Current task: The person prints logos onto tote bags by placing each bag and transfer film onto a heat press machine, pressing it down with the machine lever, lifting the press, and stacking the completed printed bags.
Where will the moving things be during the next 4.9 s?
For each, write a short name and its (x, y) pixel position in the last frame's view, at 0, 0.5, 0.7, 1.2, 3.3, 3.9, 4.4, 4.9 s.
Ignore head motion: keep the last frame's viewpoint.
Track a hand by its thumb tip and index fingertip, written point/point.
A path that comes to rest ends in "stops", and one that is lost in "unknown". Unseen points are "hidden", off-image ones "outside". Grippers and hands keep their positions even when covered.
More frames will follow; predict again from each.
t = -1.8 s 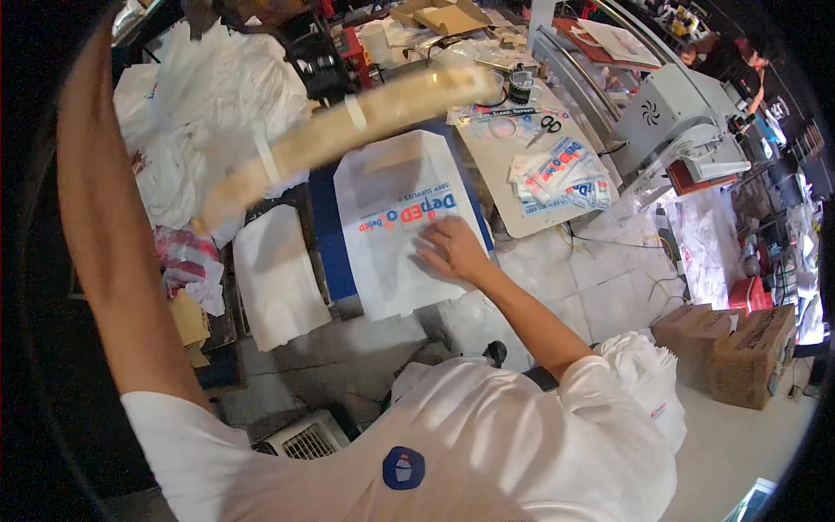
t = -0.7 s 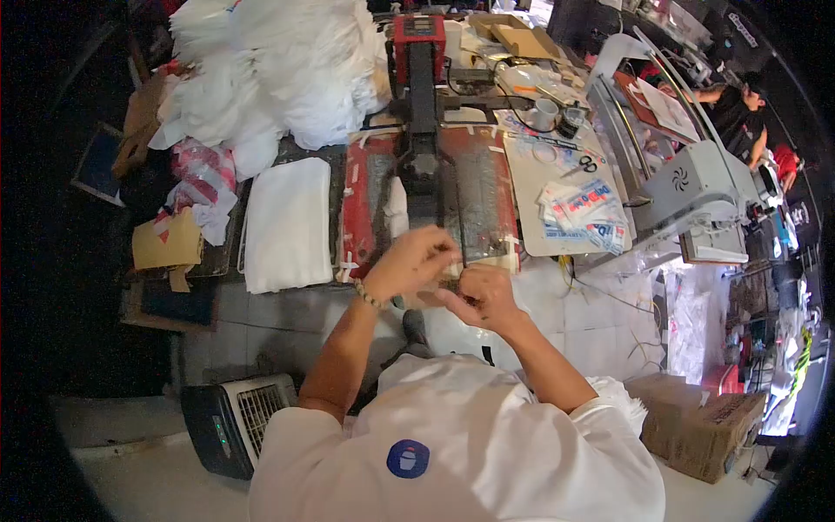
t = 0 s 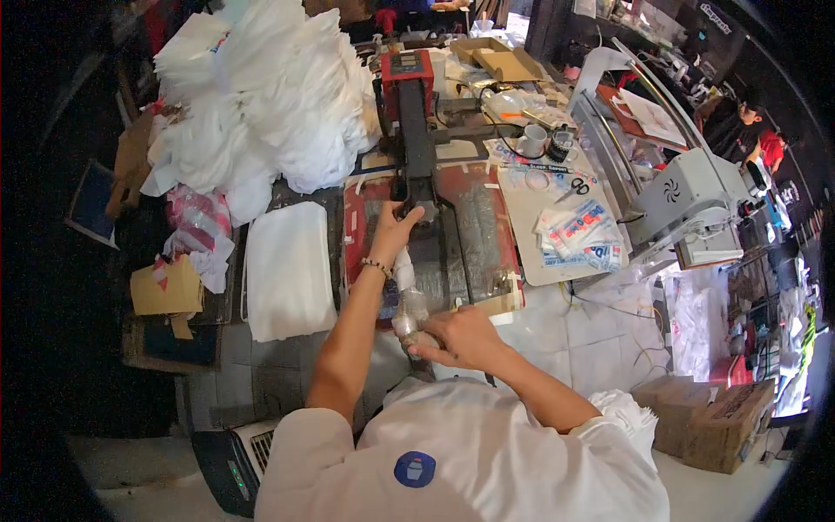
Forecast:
heat press upper platen with lever: (433, 241) (434, 242) (435, 242) (434, 241) hidden (399, 97) stops
white tote bag: (425, 257) (425, 257) (425, 257) (425, 257) (425, 257) (425, 257) (421, 257) (594, 287)
clear logo transfer film: (427, 246) (427, 246) (427, 246) (427, 246) (427, 246) (423, 256) (422, 304) hidden

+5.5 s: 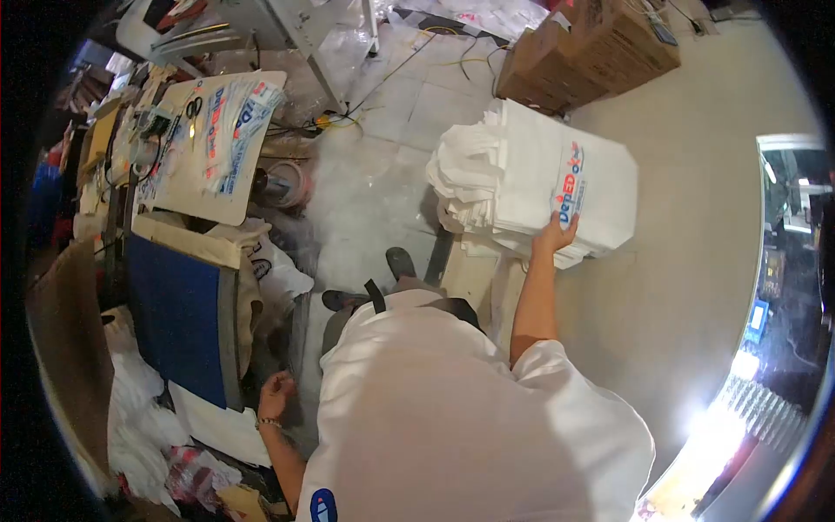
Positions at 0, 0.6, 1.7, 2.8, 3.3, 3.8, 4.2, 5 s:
heat press upper platen with lever: (68, 352) (68, 352) (68, 352) (68, 352) (78, 340) (85, 341) (158, 347) (177, 333)
white tote bag: (564, 180) (477, 152) stops
white tote bag: (222, 424) (222, 424) (170, 466) (183, 324) (181, 323) (181, 323) hidden hidden
clear logo transfer film: hidden hidden (203, 126) (153, 338) (163, 330) (165, 328) hidden hidden
left hand: (289, 377)/(288, 373) (217, 426)/(221, 428) (181, 478)/(176, 478) (180, 382)/(171, 388) unknown
right hand: (554, 207)/(575, 207) (435, 124)/(453, 99) (206, 127)/(216, 123) (165, 369)/(150, 352) (180, 347)/(162, 329) (192, 363)/(184, 351) (282, 334)/(287, 324) (212, 424)/(212, 397)

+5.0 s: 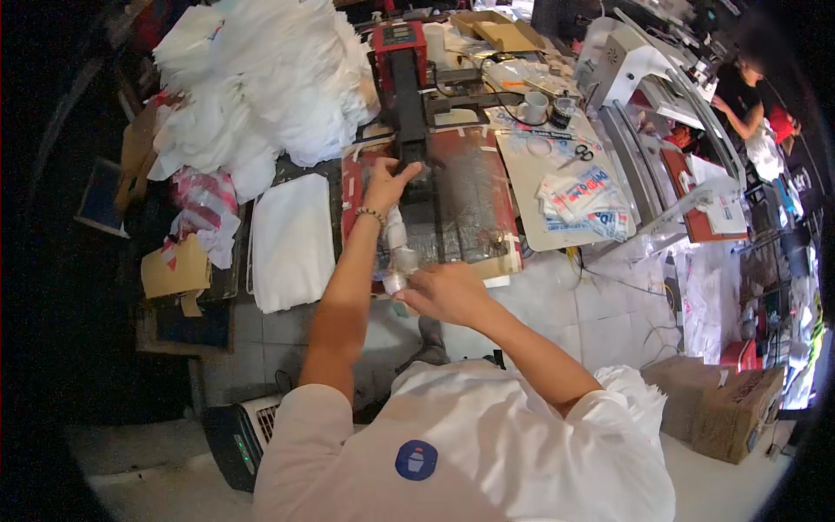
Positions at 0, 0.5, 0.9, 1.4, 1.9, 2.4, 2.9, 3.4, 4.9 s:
heat press upper platen with lever: (431, 209) (420, 209) (412, 206) (416, 202) (425, 205) (427, 201) (430, 202) (432, 205) (389, 68)
left hand: (419, 162)/(395, 160) (419, 163)/(397, 163) (418, 164)/(393, 161) (418, 165)/(398, 165) (418, 163)/(400, 166) (418, 162)/(401, 166) (418, 162)/(398, 165) (419, 164)/(397, 164) (391, 200)/(387, 188)
right hand: (402, 294)/(424, 287) (401, 291)/(421, 285) (398, 290)/(421, 286) (398, 289)/(418, 283) (401, 290)/(422, 286) (400, 290)/(425, 288) (399, 293)/(426, 293) (399, 305)/(429, 298) outside

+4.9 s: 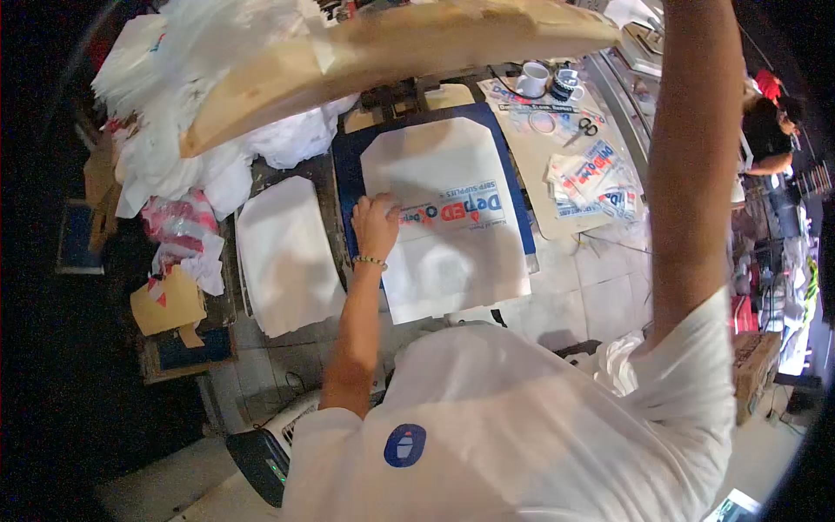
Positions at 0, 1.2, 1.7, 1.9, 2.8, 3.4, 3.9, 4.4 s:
white tote bag: (444, 219) (540, 248) (694, 414) (655, 424) (614, 357) stops
white tote bag: (288, 257) (288, 257) (288, 257) (288, 257) (288, 257) (286, 255) (298, 265) (440, 197)
clear logo transfer film: hidden hidden hidden hidden (588, 171) (589, 163) (602, 165) (591, 146)
left hand: (395, 206)/(389, 194) (420, 359)/(418, 354) (410, 345)/(405, 345) (448, 329)/(443, 325) (284, 266)/(261, 265) (239, 265)/(233, 267) (233, 338)/(223, 316) (378, 215)/(369, 204)

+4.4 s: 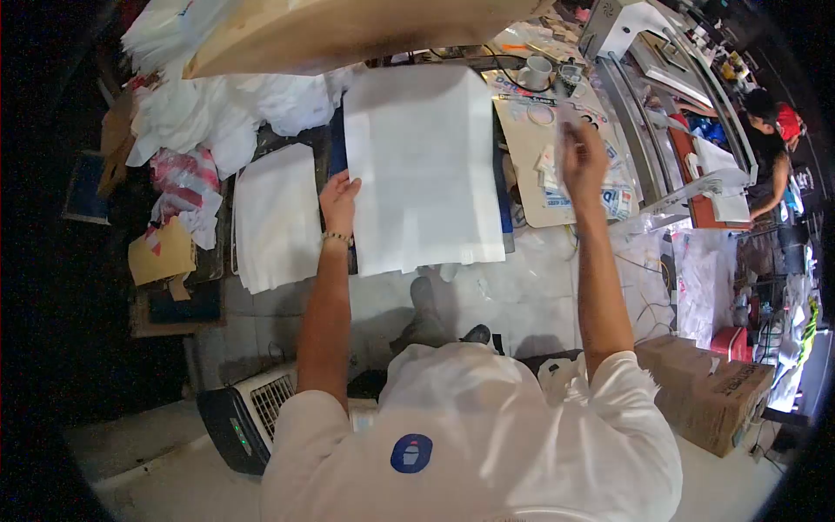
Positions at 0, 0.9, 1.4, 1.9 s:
clear logo transfer film: (569, 120) (419, 170) (424, 174) (429, 174)
left hand: (359, 178)/(353, 168) (374, 261)/(354, 251) outside unknown
right hand: (569, 131)/(569, 119) (432, 193)/(430, 169) (434, 197)/(433, 177) (473, 223)/(476, 212)

